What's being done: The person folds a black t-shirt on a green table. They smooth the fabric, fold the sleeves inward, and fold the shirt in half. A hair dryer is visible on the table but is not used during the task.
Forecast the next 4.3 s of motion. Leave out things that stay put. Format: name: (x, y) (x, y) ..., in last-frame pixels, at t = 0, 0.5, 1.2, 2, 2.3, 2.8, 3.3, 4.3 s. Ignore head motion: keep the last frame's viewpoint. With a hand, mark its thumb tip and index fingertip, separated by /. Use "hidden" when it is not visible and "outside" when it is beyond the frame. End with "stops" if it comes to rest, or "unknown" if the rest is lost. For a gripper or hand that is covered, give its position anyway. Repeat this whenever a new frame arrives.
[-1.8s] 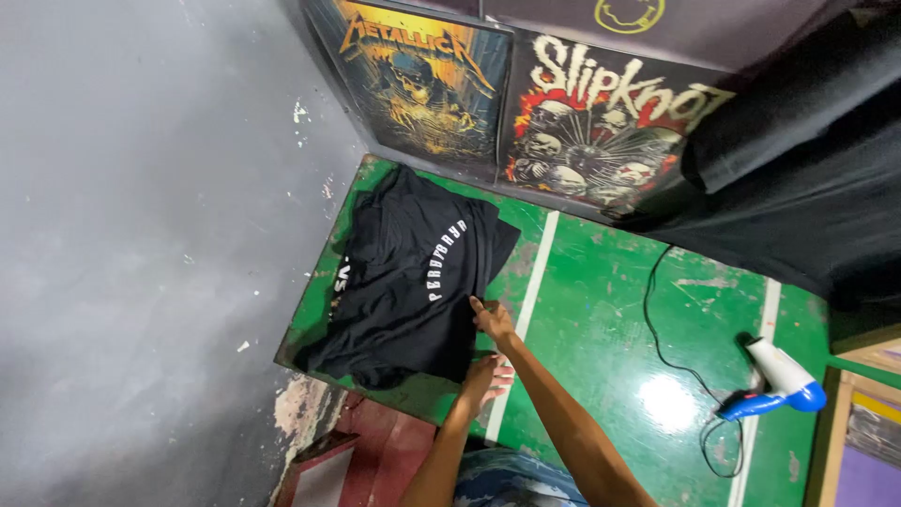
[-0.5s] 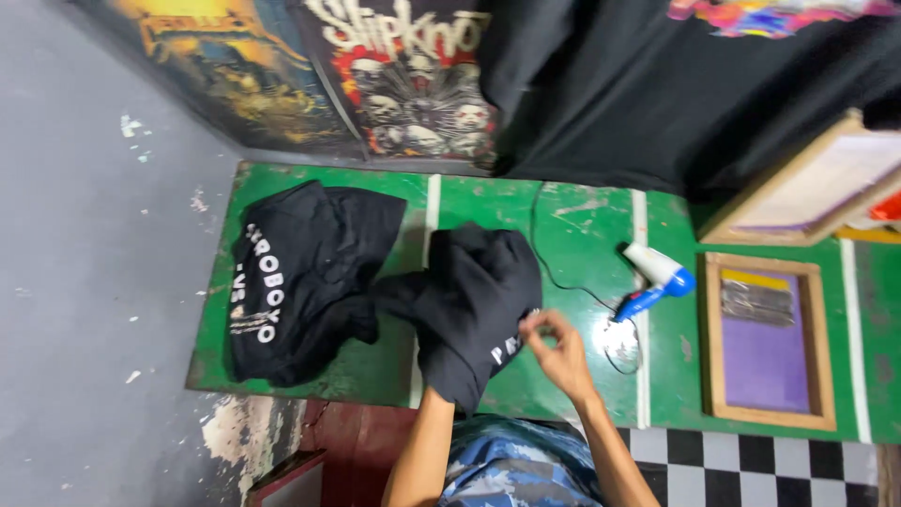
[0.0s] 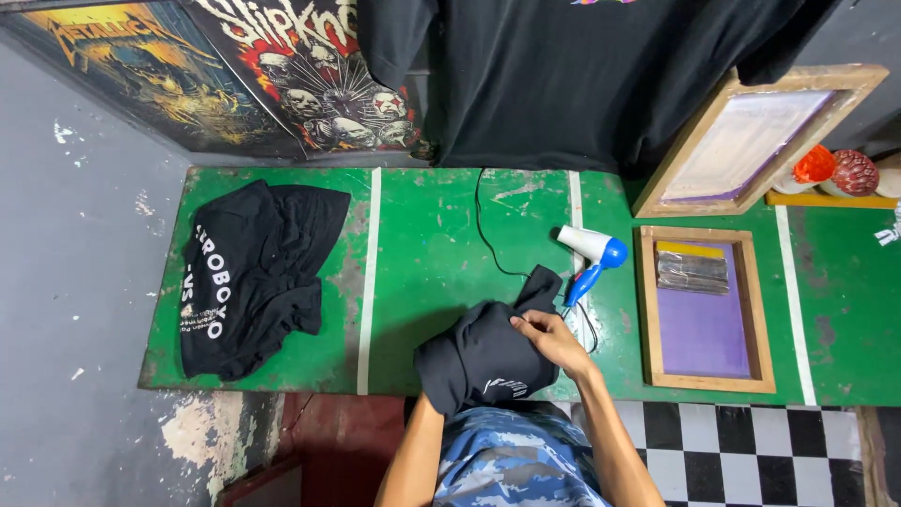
black t-shirt with white lettering: (486, 355) (486, 326) (495, 307) (485, 297) (488, 300) (488, 292) (480, 298) (471, 303)
left hand: (453, 365)/(453, 366) (431, 351)/(429, 353) (487, 274)/(508, 238) (481, 292)/(479, 287) (483, 283)/(480, 279) (479, 275)/(484, 252) (483, 270)/(488, 254) (486, 281)/(490, 258)
right hand: (515, 324)/(518, 336) (526, 285)/(528, 270) (478, 254)/(468, 238) (479, 290)/(496, 298) (483, 286)/(491, 289) (490, 272)/(495, 280) (491, 262)/(497, 271) (493, 268)/(497, 271)

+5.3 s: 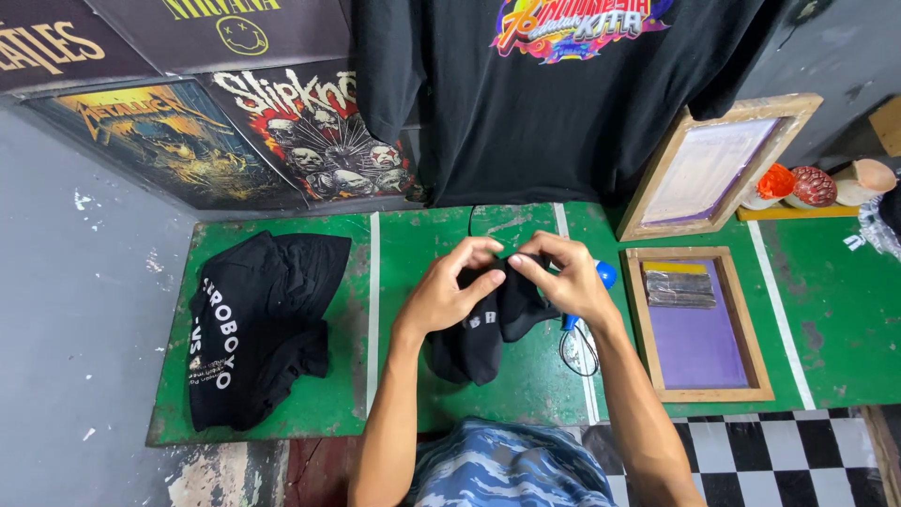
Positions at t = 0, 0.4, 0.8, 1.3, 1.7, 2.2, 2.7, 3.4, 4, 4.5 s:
black t-shirt with white lettering: (486, 321) (481, 321) (473, 319) (479, 324) (478, 322) (487, 339) (488, 342) (480, 337) (480, 331) (477, 322)
left hand: (502, 276)/(503, 249) (484, 268)/(486, 257) (465, 256)/(471, 258) (478, 259)/(478, 254) (470, 266)/(473, 268) (503, 337)/(489, 340) (502, 336)/(505, 313) (487, 305)/(487, 307) (487, 296)/(477, 308) (516, 301)/(518, 303)
right hand: (512, 260)/(515, 265) (500, 268)/(502, 264) (501, 270)/(506, 279) (496, 269)/(504, 281) (502, 279)/(509, 289) (506, 328)/(511, 338) (500, 320)/(503, 328) (506, 307)/(509, 317) (508, 301)/(509, 305) (519, 298)/(525, 306)

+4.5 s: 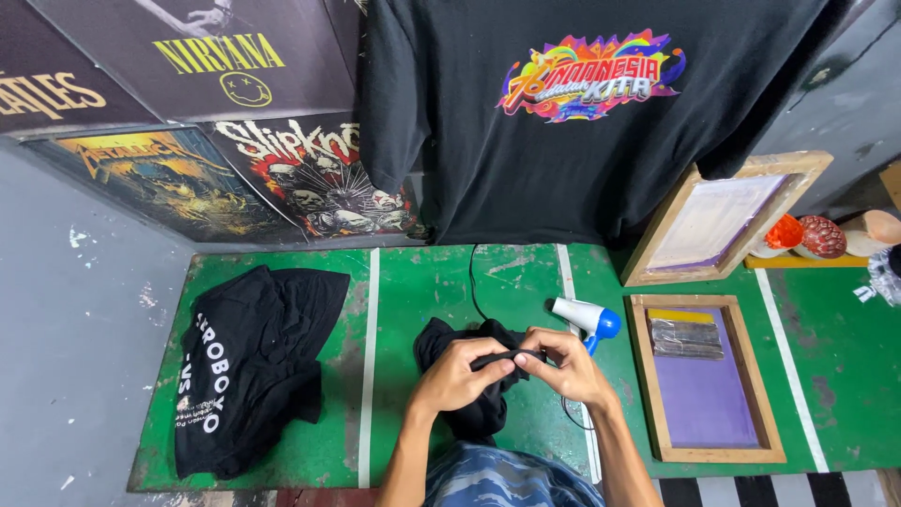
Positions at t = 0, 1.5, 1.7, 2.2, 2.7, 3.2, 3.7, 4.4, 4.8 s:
black t-shirt with white lettering: (472, 383) (475, 362) (482, 369) (470, 364) (476, 374) (483, 374) (492, 357) (508, 342) (503, 343)
left hand: (512, 363)/(514, 364) (453, 318)/(456, 324) (490, 340)/(490, 311) (471, 318)/(472, 322) (475, 337)/(464, 343) (476, 332)/(470, 341) (508, 328)/(499, 319) (477, 342)/(462, 356) (466, 340)/(450, 359)
right hand: (516, 358)/(521, 367) (509, 344)/(512, 354) (504, 346)/(509, 356) (511, 352)/(517, 363) (502, 370)/(517, 385) (504, 375)/(515, 387) (511, 340)/(505, 307) (557, 317)/(568, 289) (553, 303)/(556, 300)

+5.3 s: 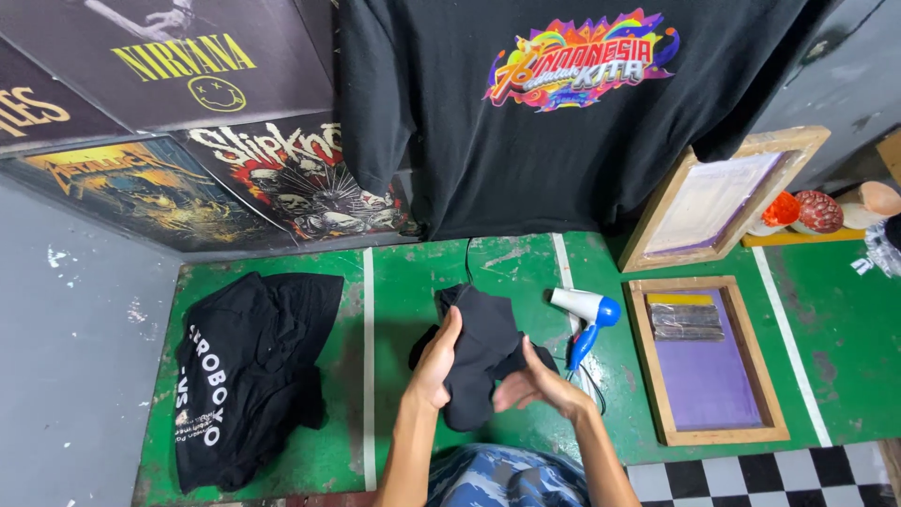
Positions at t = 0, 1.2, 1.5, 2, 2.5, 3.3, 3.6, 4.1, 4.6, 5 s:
black t-shirt with white lettering: (479, 352) (490, 337) (493, 342) (493, 342) (496, 353) (494, 377) (490, 381) (496, 378) (491, 373) (491, 371)
left hand: (456, 305)/(453, 309) (480, 325)/(476, 317) (474, 327)/(467, 319) (471, 339)/(469, 323) (446, 363)/(457, 357) (456, 382)/(458, 382) (469, 352)/(458, 361) (481, 351)/(474, 378) (464, 357)/(471, 367) (474, 366)/(464, 357)
right hand: (526, 334)/(492, 398) (481, 330)/(488, 334) (475, 325)/(485, 331) (494, 328)/(508, 328) (544, 347)/(549, 351) (519, 392)/(508, 387) (534, 345)/(490, 369) (476, 359)/(494, 354) (472, 371)/(488, 346) (481, 365)/(493, 347)

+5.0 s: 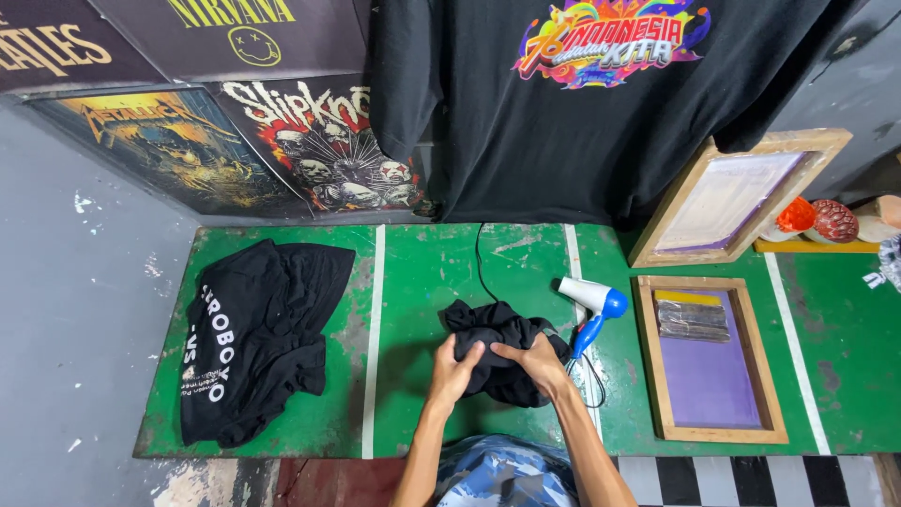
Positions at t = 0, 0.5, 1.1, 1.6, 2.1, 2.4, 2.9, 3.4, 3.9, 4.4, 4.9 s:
left hand: (483, 344)/(472, 336) (463, 333)/(438, 323) (483, 344)/(443, 320) (463, 340)/(444, 321) (484, 340)/(501, 312) (488, 332)/(493, 326) (482, 321)/(482, 304) (497, 328)/(497, 302) (511, 336)/(502, 302) (475, 340)/(477, 333) (521, 374)/(524, 371)
right hand: (490, 344)/(502, 329) (496, 336)/(506, 335) (495, 338)/(501, 339) (520, 329)/(523, 327) (485, 330)/(482, 336) (491, 325)/(488, 327) (498, 324)/(502, 324) (519, 314)/(517, 311) (510, 328)/(507, 331) (568, 306)/(568, 304) (523, 360)/(545, 336)

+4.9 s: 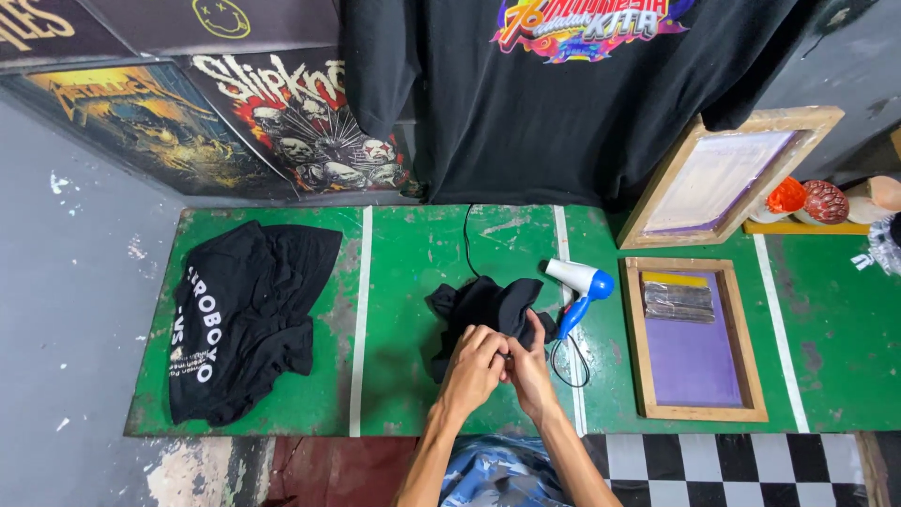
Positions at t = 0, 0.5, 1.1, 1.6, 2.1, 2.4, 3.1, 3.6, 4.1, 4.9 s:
black t-shirt with white lettering: (489, 321) (490, 322) (472, 323) (472, 321) (473, 320) (477, 316) (485, 336) (446, 336) (468, 315) (487, 301)
left hand: (501, 354)/(504, 352) (477, 350)/(479, 345) (485, 360)/(481, 368) (470, 330)/(473, 330) (474, 329)/(461, 287) (478, 336)/(445, 333) (477, 317)/(455, 316) (456, 294)/(440, 310) (456, 276)/(462, 279) (484, 297)/(484, 274)
right hand: (506, 341)/(529, 318) (530, 335)/(534, 318) (502, 342)/(504, 320) (486, 327)/(485, 338) (472, 330)/(472, 330) (477, 323)/(481, 335) (477, 300)/(477, 308) (457, 317)/(455, 318) (470, 290)/(469, 289) (473, 263)/(470, 263)

